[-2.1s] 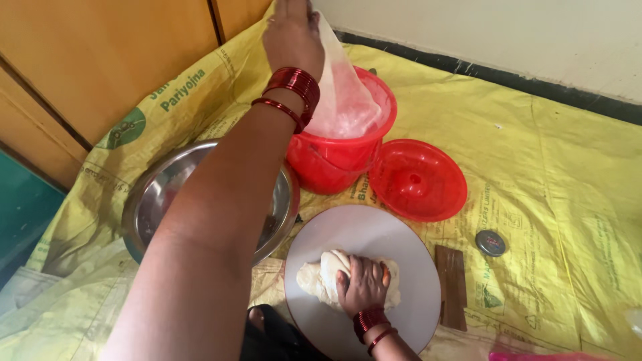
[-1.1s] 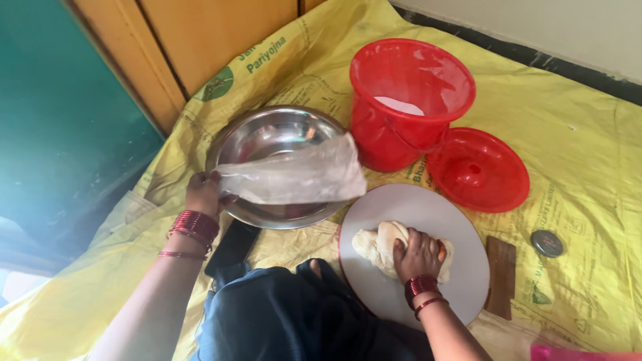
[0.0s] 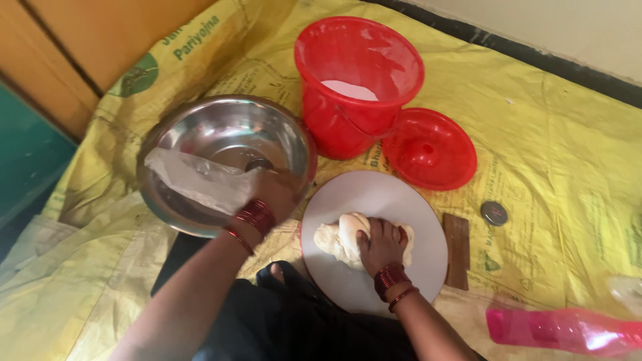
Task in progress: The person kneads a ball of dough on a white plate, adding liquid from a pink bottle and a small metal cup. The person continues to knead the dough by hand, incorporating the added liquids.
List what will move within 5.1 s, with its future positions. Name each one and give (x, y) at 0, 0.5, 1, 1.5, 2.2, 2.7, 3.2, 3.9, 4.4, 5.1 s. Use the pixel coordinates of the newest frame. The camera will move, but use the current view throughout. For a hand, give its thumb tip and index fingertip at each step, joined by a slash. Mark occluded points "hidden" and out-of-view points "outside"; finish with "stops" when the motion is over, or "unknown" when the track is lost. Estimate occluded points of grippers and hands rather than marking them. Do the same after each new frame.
clear plastic bag: (204, 180) (215, 191) stops
ball of dough: (361, 241) (362, 248) (369, 223) (372, 230) (365, 252) (363, 275) (368, 240) (369, 246) (379, 240) (375, 246)
left hand: (299, 198)/(296, 190) (352, 275)/(376, 224) (363, 225)/(366, 198) (361, 239)/(365, 205) (362, 252)/(337, 206) (357, 301)/(361, 248) (363, 237)/(357, 213) (364, 239)/(353, 222) (367, 244)/(362, 218) (353, 252)/(358, 215)
right hand: (361, 233)/(370, 220) (359, 277)/(378, 229) (376, 231)/(384, 204) (373, 247)/(386, 213) (378, 267)/(378, 208) (362, 303)/(369, 249) (371, 248)/(380, 223) (372, 249)/(386, 233) (380, 252)/(395, 226) (382, 245)/(396, 218)

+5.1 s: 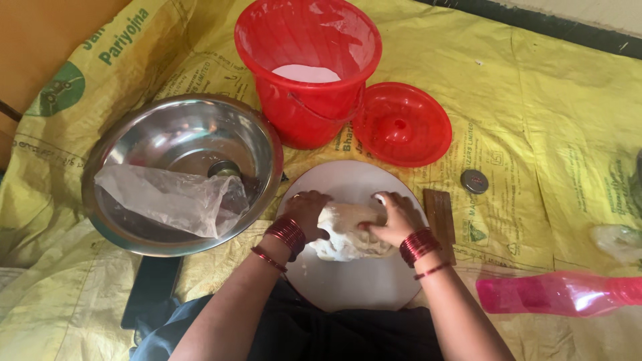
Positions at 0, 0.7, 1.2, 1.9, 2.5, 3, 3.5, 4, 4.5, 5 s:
ball of dough: (349, 232) (346, 214) (352, 203) (334, 247) (329, 239) (329, 219) (333, 238) (356, 236) (358, 227) (360, 221)
left hand: (326, 241)/(329, 202) (344, 227)/(343, 192) (348, 204)/(334, 185) (321, 260)/(323, 237) (320, 250)/(321, 217) (318, 200)/(311, 194) (314, 260)/(317, 227) (334, 261)/(338, 196) (344, 246)/(344, 206) (357, 245)/(355, 220)
right hand: (356, 230)/(369, 199) (357, 225)/(367, 196) (363, 204)/(372, 183) (341, 268)/(353, 223) (329, 257)/(335, 217) (328, 204)/(342, 196) (332, 261)/(339, 227) (361, 275)/(393, 215) (358, 245)/(386, 203) (382, 207)/(379, 196)

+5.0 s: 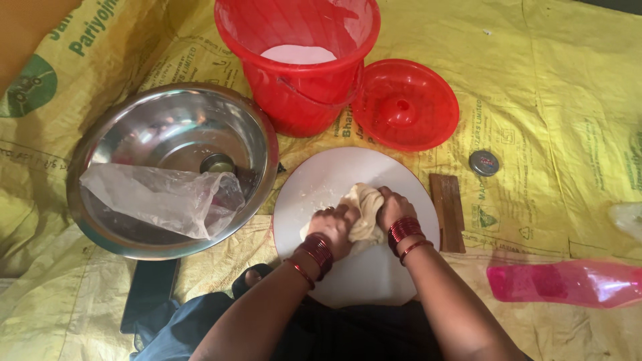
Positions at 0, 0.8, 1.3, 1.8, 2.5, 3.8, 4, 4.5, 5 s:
ball of dough: (359, 218) (354, 221) (343, 222) (342, 222) (345, 222) (344, 235) (344, 246) (354, 240) (347, 243)
left hand: (357, 244)/(353, 217) (342, 262)/(354, 238) (340, 282)/(352, 244) (348, 266)/(353, 247) (347, 283)/(356, 250) (292, 231)/(290, 213) (320, 258)/(305, 239) (359, 288)/(325, 226) (348, 282)/(331, 235)
right hand: (382, 202)/(378, 190) (370, 211)/(376, 189) (337, 235)/(365, 194) (347, 208)/(361, 192) (356, 180)/(364, 186) (319, 285)/(317, 271) (370, 217)/(368, 208) (334, 195)/(359, 173) (325, 227)/(335, 182)

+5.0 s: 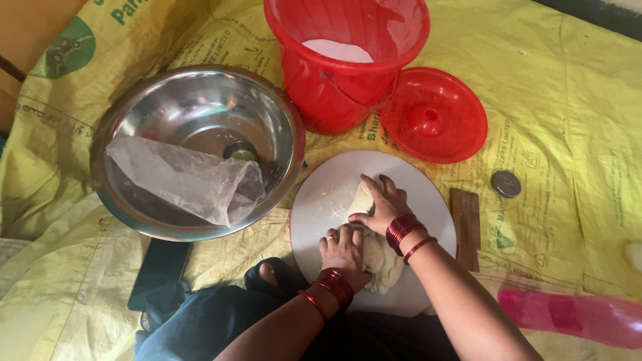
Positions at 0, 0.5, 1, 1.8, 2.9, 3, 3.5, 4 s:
ball of dough: (371, 239) (370, 232) (374, 235) (381, 248) (374, 243) (372, 238) (370, 240) (368, 245)
left hand: (369, 277)/(356, 229) (366, 275)/(361, 241) (364, 265)/(357, 226) (383, 232)/(383, 204) (362, 220)/(372, 194) (363, 210)/(370, 187) (372, 216)/(374, 181) (359, 275)/(371, 224)
right hand: (350, 220)/(364, 176) (357, 177)/(368, 176) (362, 184)/(373, 182) (386, 272)/(371, 253) (382, 226)/(384, 195) (384, 216)/(387, 190) (379, 210)/(391, 192) (367, 298)/(378, 230)

